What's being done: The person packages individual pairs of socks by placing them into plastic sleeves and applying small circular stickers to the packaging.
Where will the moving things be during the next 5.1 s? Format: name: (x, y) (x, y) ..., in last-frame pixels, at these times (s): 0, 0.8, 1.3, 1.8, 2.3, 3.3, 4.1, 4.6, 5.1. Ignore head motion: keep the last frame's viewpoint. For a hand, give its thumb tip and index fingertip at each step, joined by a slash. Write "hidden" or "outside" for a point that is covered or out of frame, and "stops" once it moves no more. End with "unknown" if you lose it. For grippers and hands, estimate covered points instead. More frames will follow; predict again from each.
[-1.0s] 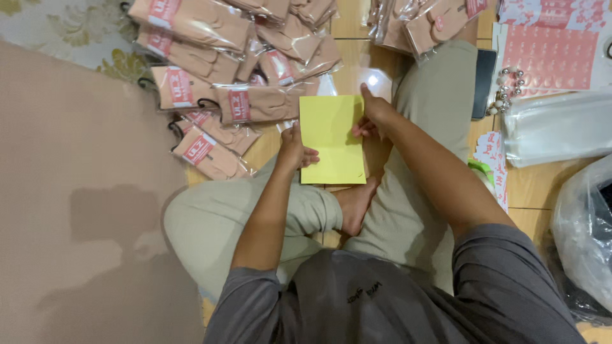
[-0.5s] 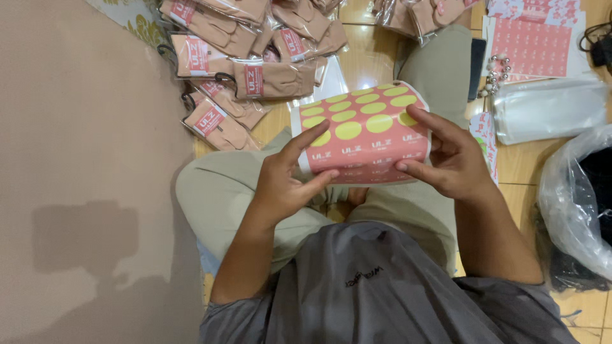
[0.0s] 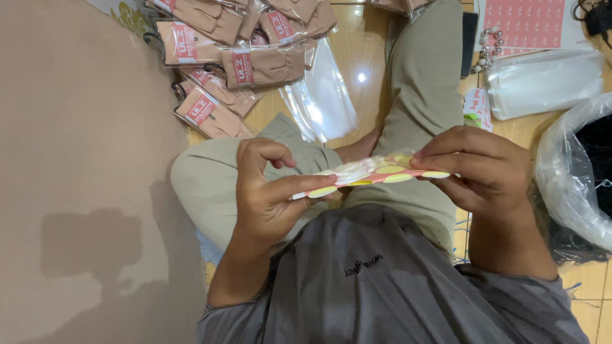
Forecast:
pink sticker sheet with yellow backing: (373, 178) (314, 190) (322, 178) (321, 170) (331, 176) (343, 155) (318, 78) (318, 78) hidden
packaged pair of beige socks: hidden hidden hidden hidden hidden hidden outside outside (265, 25)
bunch of packaged beige socks: hidden hidden hidden hidden hidden hidden hidden (213, 7) (237, 19)
round pink sticker: hidden (366, 197) (386, 146) hidden hidden (342, 76) (362, 59) (363, 38) (309, 1)
round pink sticker: hidden (342, 151) (355, 106) (359, 121) (342, 118) (316, 115) (344, 82) (344, 62) (298, 46)
round pink sticker: hidden hidden hidden hidden (340, 150) hidden hidden (340, 79) (277, 61)
left hand: (329, 188)/(329, 174) (330, 163)/(330, 160) (336, 150)/(337, 156) (338, 167)/(326, 128) (348, 170)/(340, 135) (306, 102)/(309, 113) outside outside (275, 28)/(273, 21)
right hand: (417, 167)/(419, 152) (367, 202)/(367, 195) (356, 144)/(395, 159) (359, 154)/(429, 157) (360, 158)/(394, 112) (333, 141)/(370, 85) (356, 112)/(380, 51) (357, 94)/(378, 29) (299, 65)/(306, 9)

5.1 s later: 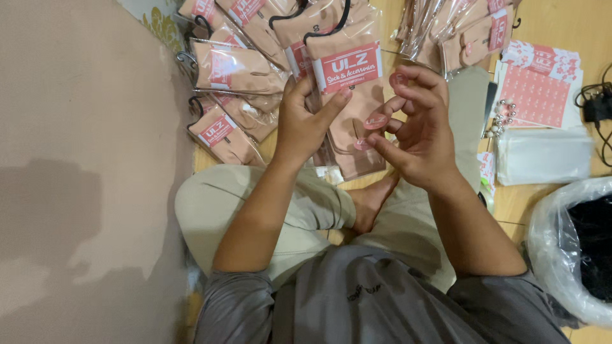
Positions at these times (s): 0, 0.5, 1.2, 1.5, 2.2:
packaged pair of beige socks: (352, 100) (384, 95) (490, 18) (495, 22) (495, 22)
bunch of packaged beige socks: (304, 72) (333, 75) (373, 84) (382, 86) (389, 84)
round pink sticker: (400, 82) (404, 84) (407, 85) (408, 85) (443, 61)
round pink sticker: (376, 121) (384, 115) (390, 116) (392, 116) (403, 111)
round pink sticker: (362, 143) (415, 92) (469, 39) (487, 21) (487, 21)
left hand: (345, 90)/(339, 80) (373, 98)/(362, 88) (370, 94)/(344, 59) (379, 93)/(357, 56) (384, 106)/(360, 67)
right hand: (367, 136)/(399, 93) (376, 133)/(401, 103) (464, 38)/outside (404, 108)/(418, 71) (407, 93)/(478, 42)

